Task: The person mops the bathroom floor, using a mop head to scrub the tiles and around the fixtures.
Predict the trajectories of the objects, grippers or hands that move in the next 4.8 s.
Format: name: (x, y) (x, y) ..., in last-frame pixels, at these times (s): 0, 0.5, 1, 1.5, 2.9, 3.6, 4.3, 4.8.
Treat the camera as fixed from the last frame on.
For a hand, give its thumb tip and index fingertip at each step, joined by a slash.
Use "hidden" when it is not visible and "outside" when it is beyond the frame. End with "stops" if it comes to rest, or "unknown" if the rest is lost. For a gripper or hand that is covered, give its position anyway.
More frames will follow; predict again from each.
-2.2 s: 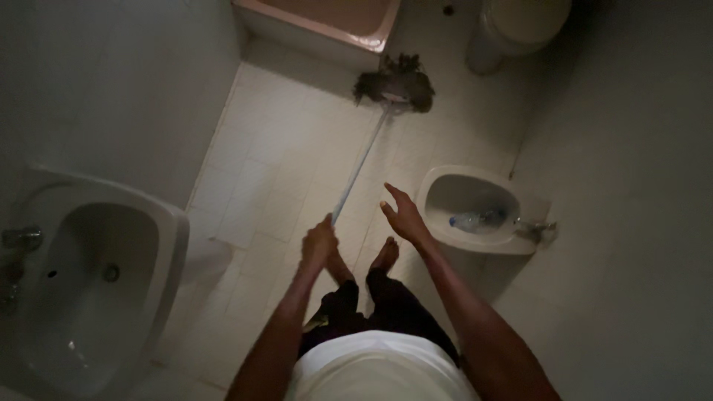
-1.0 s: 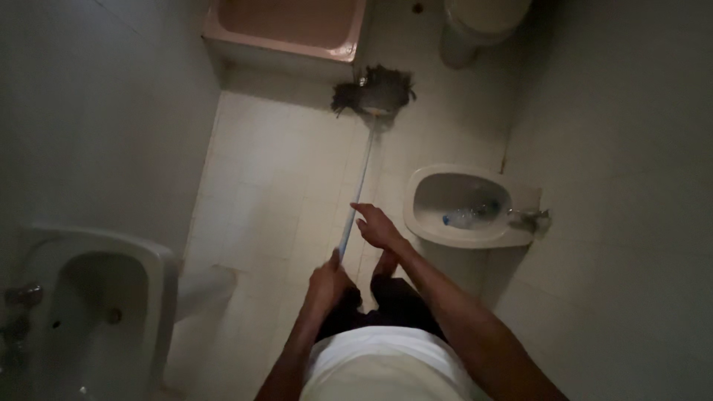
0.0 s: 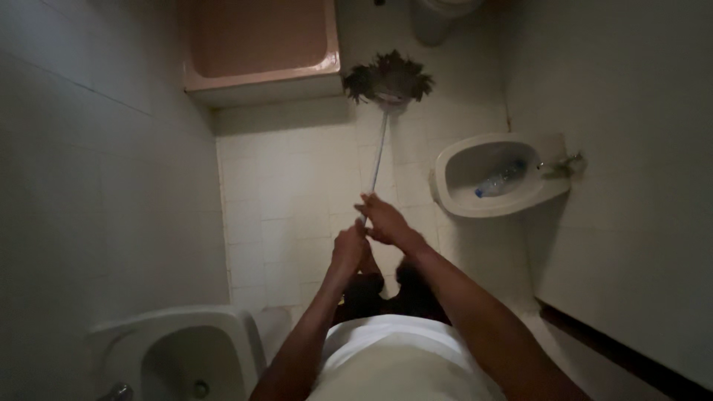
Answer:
gray string mop with light blue handle: (381, 143) (376, 177) (406, 131) (383, 184) (436, 128) (475, 133) (500, 37) (484, 87)
left hand: (365, 234)/(362, 228) (354, 307)/(343, 274) (371, 224)/(374, 214) (304, 273)/(309, 258) (377, 198)/(376, 184) (431, 193)/(424, 201) (461, 90)/(460, 96) (427, 156)/(421, 166)
right hand: (364, 229)/(357, 203) (345, 258)/(355, 255) (373, 210)/(375, 199) (314, 262)/(324, 255) (510, 146)/(498, 143) (548, 122)/(527, 114) (590, 131)/(562, 123) (544, 137)/(521, 129)

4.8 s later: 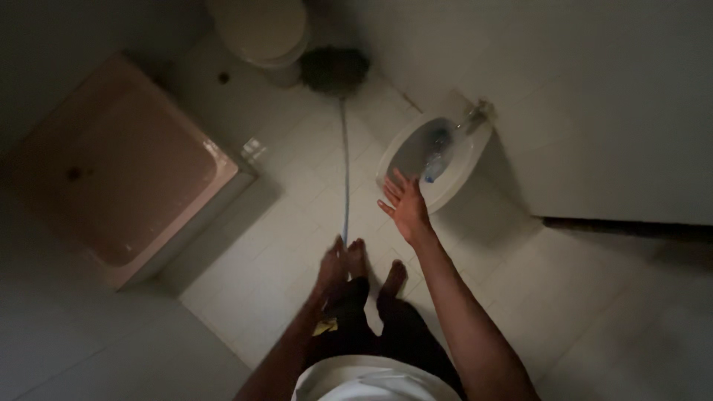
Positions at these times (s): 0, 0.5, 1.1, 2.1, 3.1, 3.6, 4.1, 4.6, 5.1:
gray string mop with light blue handle: (345, 145) (357, 162) (354, 192) (333, 208) (325, 236) (337, 237) (340, 215) (296, 278) (361, 204)
left hand: (342, 242)/(346, 248) (352, 254)/(342, 251) (317, 299)/(314, 275) (277, 295)/(280, 281) (266, 309)/(271, 301) (282, 305)/(283, 302) (270, 287)/(275, 279) (205, 381)/(213, 354) (326, 268)/(325, 261)
right hand: (417, 175)/(398, 169) (413, 193)/(412, 179) (440, 238)/(425, 217) (437, 310)/(416, 272) (417, 320)/(392, 288) (412, 328)/(384, 297) (392, 320)/(372, 296) (396, 327)/(378, 307) (388, 327)/(372, 309)

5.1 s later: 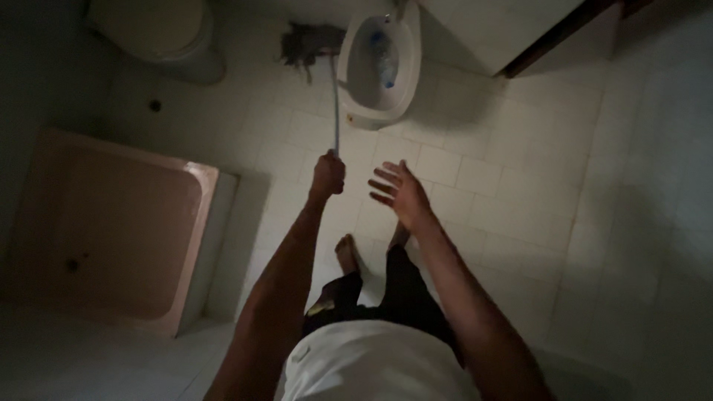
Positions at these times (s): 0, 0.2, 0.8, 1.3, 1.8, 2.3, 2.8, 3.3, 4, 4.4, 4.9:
gray string mop with light blue handle: (335, 98) (326, 121) (322, 204) (326, 107) (328, 184) (336, 138) (324, 113) (311, 185) (305, 105) (313, 172) (346, 164)
left hand: (335, 174)/(331, 170) (315, 218)/(310, 203) (296, 312)/(293, 306) (322, 188)/(319, 185) (289, 297)/(287, 287) (319, 234)/(316, 227) (316, 206)/(310, 196) (298, 301)/(290, 288) (317, 182)/(320, 188) (325, 287)/(318, 283) (373, 247)/(361, 244)
right hand: (405, 161)/(386, 165) (402, 163)/(383, 167) (394, 172)/(376, 176) (401, 172)/(384, 176) (383, 174)/(365, 179) (395, 172)/(373, 175) (421, 175)/(395, 179) (409, 165)/(379, 171) (410, 154)/(387, 164) (388, 145)/(375, 158) (471, 120)/(440, 132)

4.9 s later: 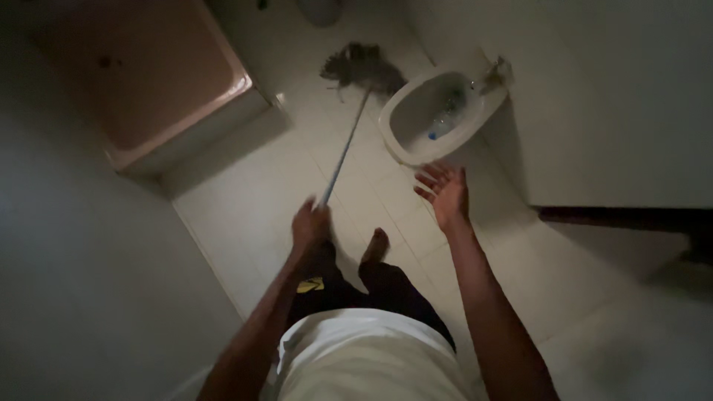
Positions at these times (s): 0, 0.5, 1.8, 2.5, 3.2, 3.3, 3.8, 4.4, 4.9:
gray string mop with light blue handle: (352, 131) (364, 181) (412, 373) (450, 315) (458, 317) (437, 301) (432, 371) (369, 318) (360, 355)
left hand: (322, 208)/(315, 201) (333, 281)/(331, 269) outside outside/(483, 395) (512, 387)/(491, 371) (484, 370)/(463, 357) outside (423, 384)/(400, 369) outside
right hand: (463, 164)/(436, 160) (470, 205)/(431, 201) (534, 338)/(481, 326) (594, 332)/(538, 329) (597, 340)/(542, 341) (599, 340)/(544, 338) (548, 357)/(505, 363) (478, 392)/(447, 392) (448, 366)/(420, 365)

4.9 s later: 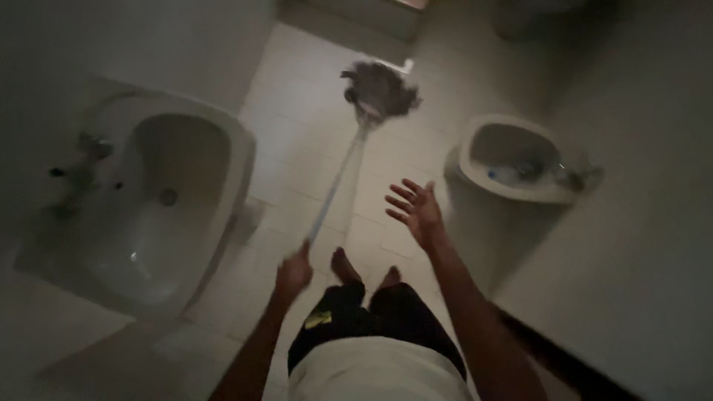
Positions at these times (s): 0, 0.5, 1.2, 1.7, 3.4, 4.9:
gray string mop with light blue handle: (346, 163) (338, 171) (352, 117) (357, 162) (344, 46) (315, 30)
left hand: (306, 261)/(303, 238) (330, 266)/(322, 247) (346, 214)/(338, 203) (362, 261)/(353, 256) (369, 112)/(373, 114) (339, 94)/(329, 89)
right hand: (431, 181)/(402, 179) (426, 131)/(392, 138) (457, 94)/(418, 102) (436, 102)/(400, 110) (413, 23)/(386, 39) (431, 3)/(406, 23)

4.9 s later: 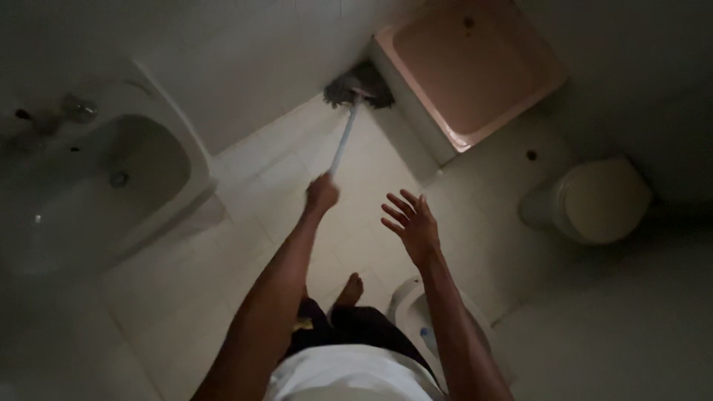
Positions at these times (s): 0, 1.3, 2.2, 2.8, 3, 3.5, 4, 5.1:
gray string mop with light blue handle: (349, 125) (311, 94) (288, 126) (211, 202) (180, 218) (237, 154) (199, 184) (189, 228)
left hand: (328, 185)/(326, 174) (269, 156)/(267, 152) (257, 195)/(258, 192) (128, 304)/(122, 289) (76, 331)/(66, 323) (187, 228)/(184, 227) (100, 290)/(111, 264) (100, 318)/(114, 290)
right hand: (423, 195)/(401, 189) (340, 135)/(335, 135) (320, 203)/(315, 191) (286, 229)/(279, 223) (269, 228)/(260, 224) (283, 237)/(274, 221) (248, 229)/(244, 212) (219, 320)/(233, 281)

